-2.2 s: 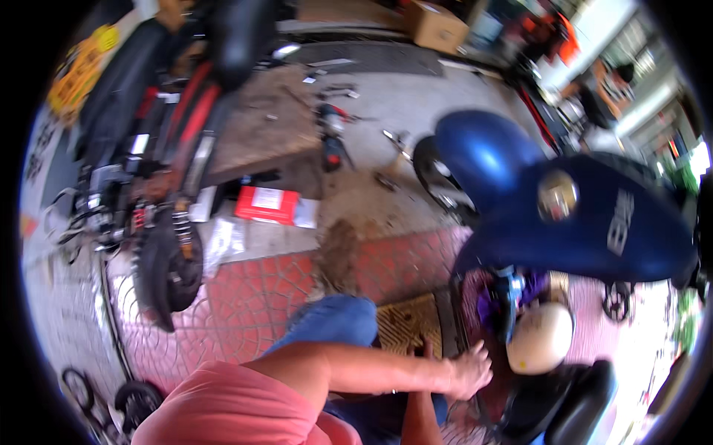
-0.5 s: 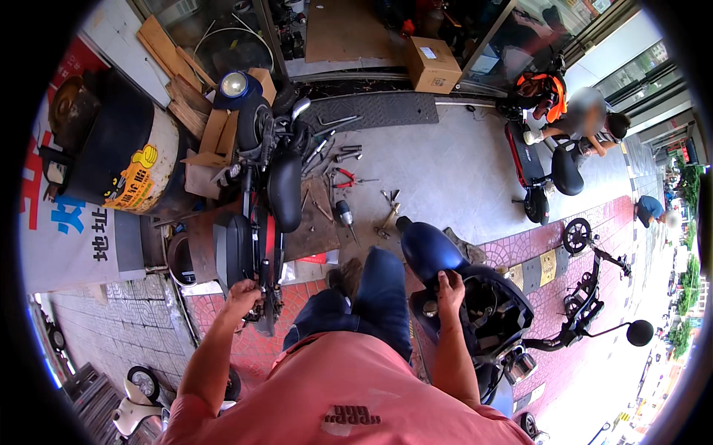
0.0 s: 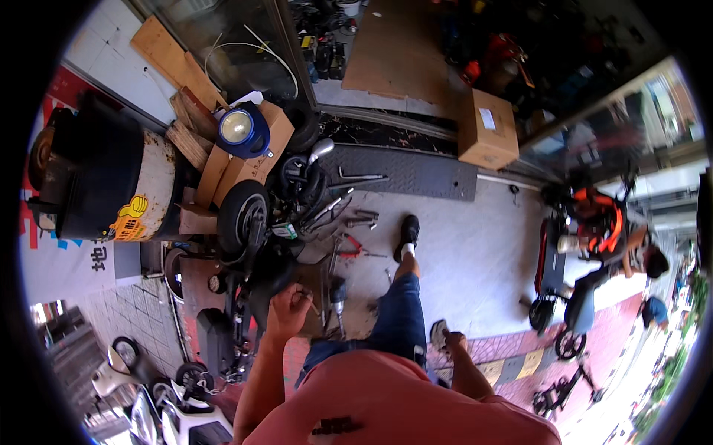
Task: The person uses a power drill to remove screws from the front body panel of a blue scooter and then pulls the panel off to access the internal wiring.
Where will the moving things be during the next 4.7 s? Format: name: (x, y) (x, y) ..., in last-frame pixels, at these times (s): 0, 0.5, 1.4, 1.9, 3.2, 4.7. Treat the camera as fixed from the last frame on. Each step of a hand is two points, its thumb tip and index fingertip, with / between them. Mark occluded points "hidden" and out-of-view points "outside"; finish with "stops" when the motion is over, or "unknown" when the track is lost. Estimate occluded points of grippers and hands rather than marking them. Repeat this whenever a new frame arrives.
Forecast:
blue headlight panel: (242, 130) (242, 130) (238, 127) (241, 71) (511, 327) (456, 427)
left hand: (304, 300)/(303, 297) (334, 216)/(331, 217) (257, 153)/(259, 154) (271, 86)/(267, 88) (498, 357)/(483, 352) (457, 430)/(455, 426)
right hand: (442, 327)/(445, 333) (501, 225)/(500, 232) (462, 75)/(469, 82) (373, 40)/(372, 51) (497, 365)/(478, 343) (429, 430)/(427, 424)

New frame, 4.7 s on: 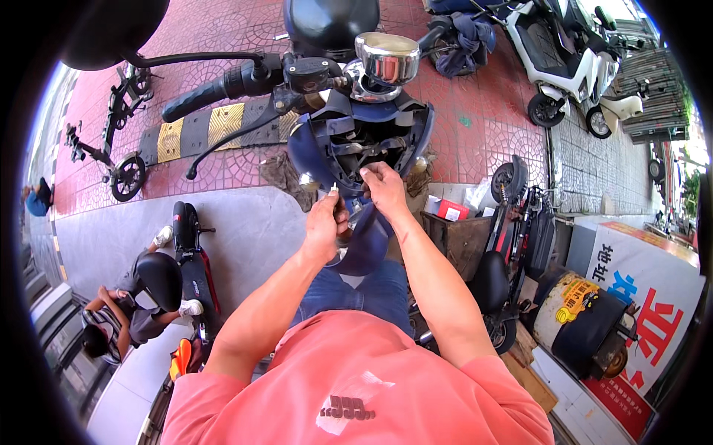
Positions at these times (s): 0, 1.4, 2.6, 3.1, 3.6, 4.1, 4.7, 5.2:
blue headlight panel: (360, 239) (347, 217) (356, 220) (362, 217) (357, 216) (354, 223) (346, 228) (344, 228)
left hand: (332, 191)/(341, 204) (340, 152)/(349, 160) (340, 157)/(354, 155) (342, 160)/(355, 158) (345, 170)/(355, 173) (341, 170)/(353, 174) stops
right hand: (363, 170)/(363, 174) (363, 136)/(364, 135) (361, 150)/(359, 145) (361, 149)/(362, 143) (351, 163)/(350, 171) (356, 154)/(352, 164) (349, 157)/(347, 165) (346, 158)/(345, 164)

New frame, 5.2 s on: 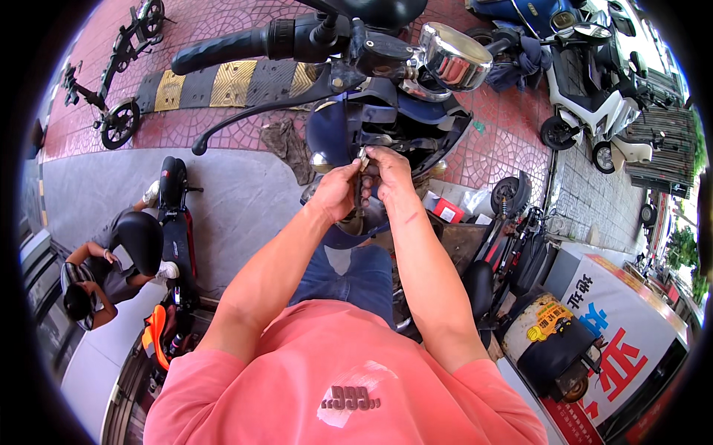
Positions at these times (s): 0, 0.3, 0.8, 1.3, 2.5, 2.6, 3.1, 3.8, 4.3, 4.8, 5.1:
blue headlight panel: (354, 221) (354, 221) (359, 219) (361, 215) (378, 226) (379, 225) (394, 189) (396, 201) (400, 200) (393, 191) (395, 180)
left hand: (358, 159)/(371, 170) (354, 158)/(368, 169) (359, 156)/(373, 167) (366, 156)/(376, 167) (347, 186)/(365, 204) (353, 186)/(375, 200) (357, 168)/(376, 181) (376, 164)/(378, 160) (386, 161)/(376, 168) (380, 136)/(389, 160) (363, 126)/(388, 152)
right hand: (370, 147)/(367, 152) (371, 147)/(367, 153) (373, 146)/(369, 154) (376, 148)/(372, 161) (399, 273)/(416, 257) (404, 267)/(422, 251) (416, 197)/(438, 178) (422, 190)/(439, 200) (426, 185)/(443, 194) (426, 172)/(441, 178) (433, 149)/(446, 156)

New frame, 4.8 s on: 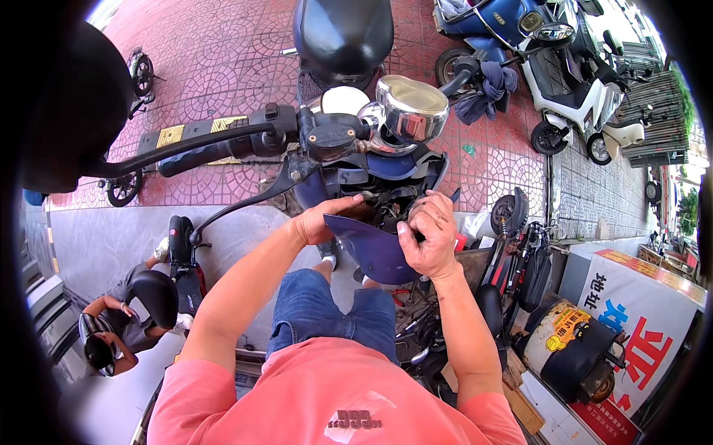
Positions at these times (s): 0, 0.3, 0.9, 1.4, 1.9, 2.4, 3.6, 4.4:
blue headlight panel: (377, 245) (379, 234) (374, 197) (381, 200) (387, 201) (393, 214) (387, 196) (388, 200)
left hand: (359, 193)/(374, 212) (345, 183)/(372, 204) (332, 188)/(317, 162) (339, 166)/(335, 152) (344, 171)/(345, 159) (356, 153)/(352, 148) (351, 153)/(353, 140) (343, 144)/(334, 138)
right hand: (402, 226)/(417, 229) (407, 202)/(420, 207) (421, 155)/(430, 153) (447, 158)/(446, 153) (465, 122)/(471, 121) (456, 66)/(467, 53) (463, 46)/(466, 43) (456, 45)/(460, 42)

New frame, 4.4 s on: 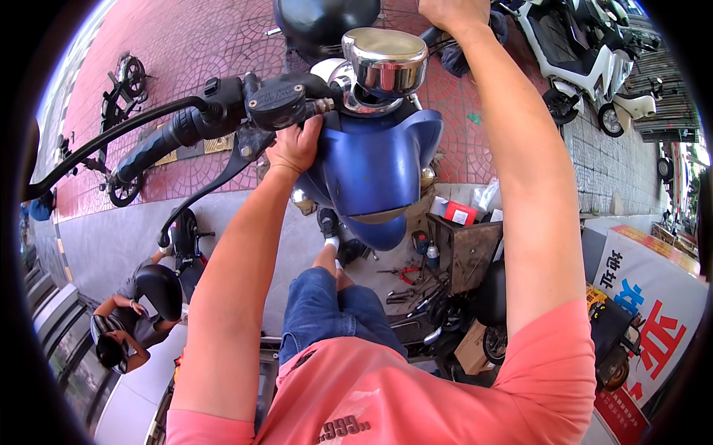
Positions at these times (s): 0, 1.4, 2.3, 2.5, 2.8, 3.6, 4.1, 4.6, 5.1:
left hand: (316, 112)/(309, 108) (325, 122)/(319, 110) (321, 122)/(316, 114) (321, 131)/(320, 124) (317, 128)/(313, 122) (307, 136)/(304, 129) (311, 122)/(305, 117) (302, 109)/(299, 111) (311, 114)/(305, 104)
right hand: outside (432, 1)/(440, 1) outside/(439, 1) (431, 2)/(438, 3) (428, 2)/outside (426, 1)/(431, 1) outside (424, 170)/(429, 164) (407, 162)/(418, 150)

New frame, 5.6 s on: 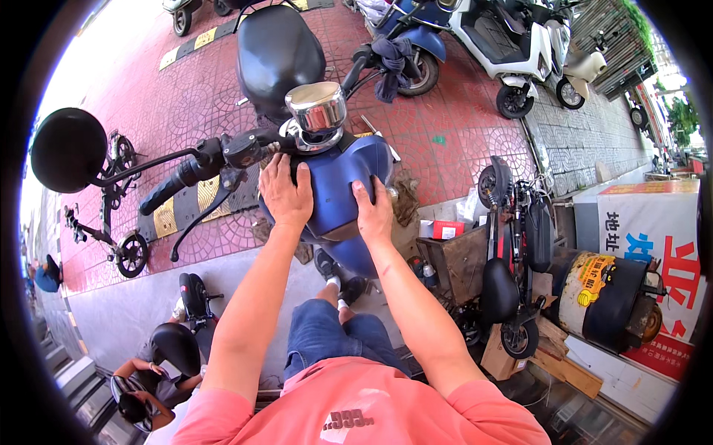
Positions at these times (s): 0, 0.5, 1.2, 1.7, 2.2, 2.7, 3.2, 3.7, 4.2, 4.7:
blue headlight panel: (334, 189) (343, 185) (335, 195) (340, 199) (329, 179) (312, 181) (315, 186) (328, 195) (327, 202) (327, 202)
left hand: (302, 165)/(283, 154) (276, 159)/(273, 150) (265, 148)/(268, 159) (277, 149)/(272, 148) (266, 135)/(261, 135) (247, 142)/(249, 148) (247, 150)/(243, 153) (282, 159)/(275, 156) (197, 251)/(196, 249) (169, 187)/(169, 190)
right hand: (356, 184)/(374, 178) (410, 162)/(420, 158) (385, 205)/(392, 204) (355, 216)/(370, 219) (350, 307)/(355, 311) (373, 330)/(370, 336) (368, 278)/(367, 283) (379, 320)/(379, 322) (323, 329)/(330, 331) (264, 250)/(273, 254)

